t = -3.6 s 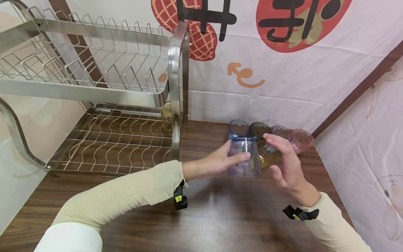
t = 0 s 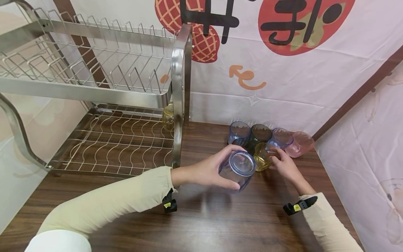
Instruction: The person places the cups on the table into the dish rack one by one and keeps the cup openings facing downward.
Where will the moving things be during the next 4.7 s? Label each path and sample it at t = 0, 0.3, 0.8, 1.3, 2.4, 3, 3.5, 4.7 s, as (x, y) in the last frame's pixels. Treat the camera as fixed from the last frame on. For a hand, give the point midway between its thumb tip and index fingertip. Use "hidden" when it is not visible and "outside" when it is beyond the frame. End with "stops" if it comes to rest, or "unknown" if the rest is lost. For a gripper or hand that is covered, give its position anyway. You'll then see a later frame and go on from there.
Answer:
clear blue plastic cup: (237, 170) (234, 172) (227, 175) (219, 176) (191, 174) (169, 171) (154, 156) (143, 125)
left hand: (235, 170) (231, 171) (225, 172) (218, 172) (187, 169) (164, 165) (147, 150) (137, 117)

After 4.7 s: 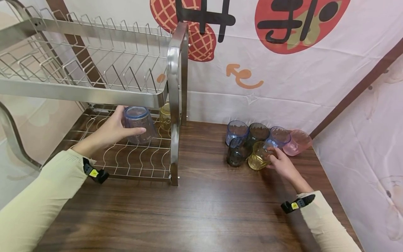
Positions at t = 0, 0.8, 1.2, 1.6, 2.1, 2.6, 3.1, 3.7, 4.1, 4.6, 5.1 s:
clear blue plastic cup: (139, 125) (143, 119) (145, 119) (144, 118) (147, 118) stops
left hand: (133, 117) (141, 111) (141, 111) (141, 113) (144, 114) (144, 115) (143, 114) (143, 116) (141, 108) (140, 104) (127, 103)

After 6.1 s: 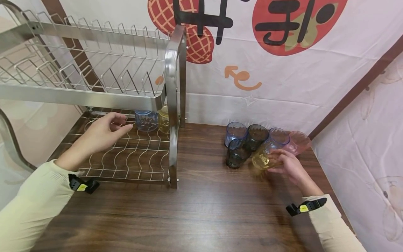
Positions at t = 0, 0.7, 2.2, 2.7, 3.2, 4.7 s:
clear yellow plastic cup: (266, 157) (268, 156) (267, 155) (264, 156) (261, 157) (241, 162)
left hand: (122, 122) (129, 140) (169, 177) (183, 178) (199, 179) (218, 152)
right hand: (265, 155) (267, 152) (265, 150) (264, 149) (261, 149) (241, 153)

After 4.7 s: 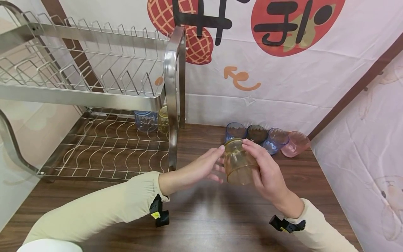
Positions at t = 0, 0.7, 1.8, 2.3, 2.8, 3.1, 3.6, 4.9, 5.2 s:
clear yellow plastic cup: (240, 162) (231, 161) (228, 164) (227, 166) (225, 166) (223, 166) (223, 168) (222, 176) (219, 177)
left hand: (218, 152) (222, 148) (224, 155) (223, 159) (221, 160) (220, 162) (221, 164) (219, 176) (217, 177)
right hand: (241, 153) (231, 155) (235, 162) (251, 147) (253, 138) (251, 138) (245, 139) (235, 148) (234, 149)

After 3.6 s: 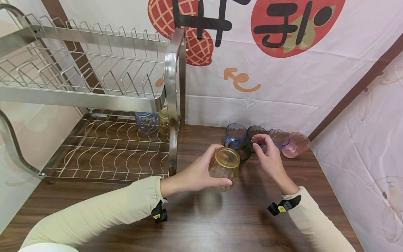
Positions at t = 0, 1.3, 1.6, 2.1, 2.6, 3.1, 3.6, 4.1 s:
clear yellow plastic cup: (224, 169) (222, 177) (219, 178) (211, 181) (201, 184) (189, 184) (176, 183) (161, 178)
left hand: (221, 165) (219, 177) (217, 178) (210, 180) (199, 181) (188, 180) (172, 178) (157, 172)
right hand: (246, 140) (235, 149) stops

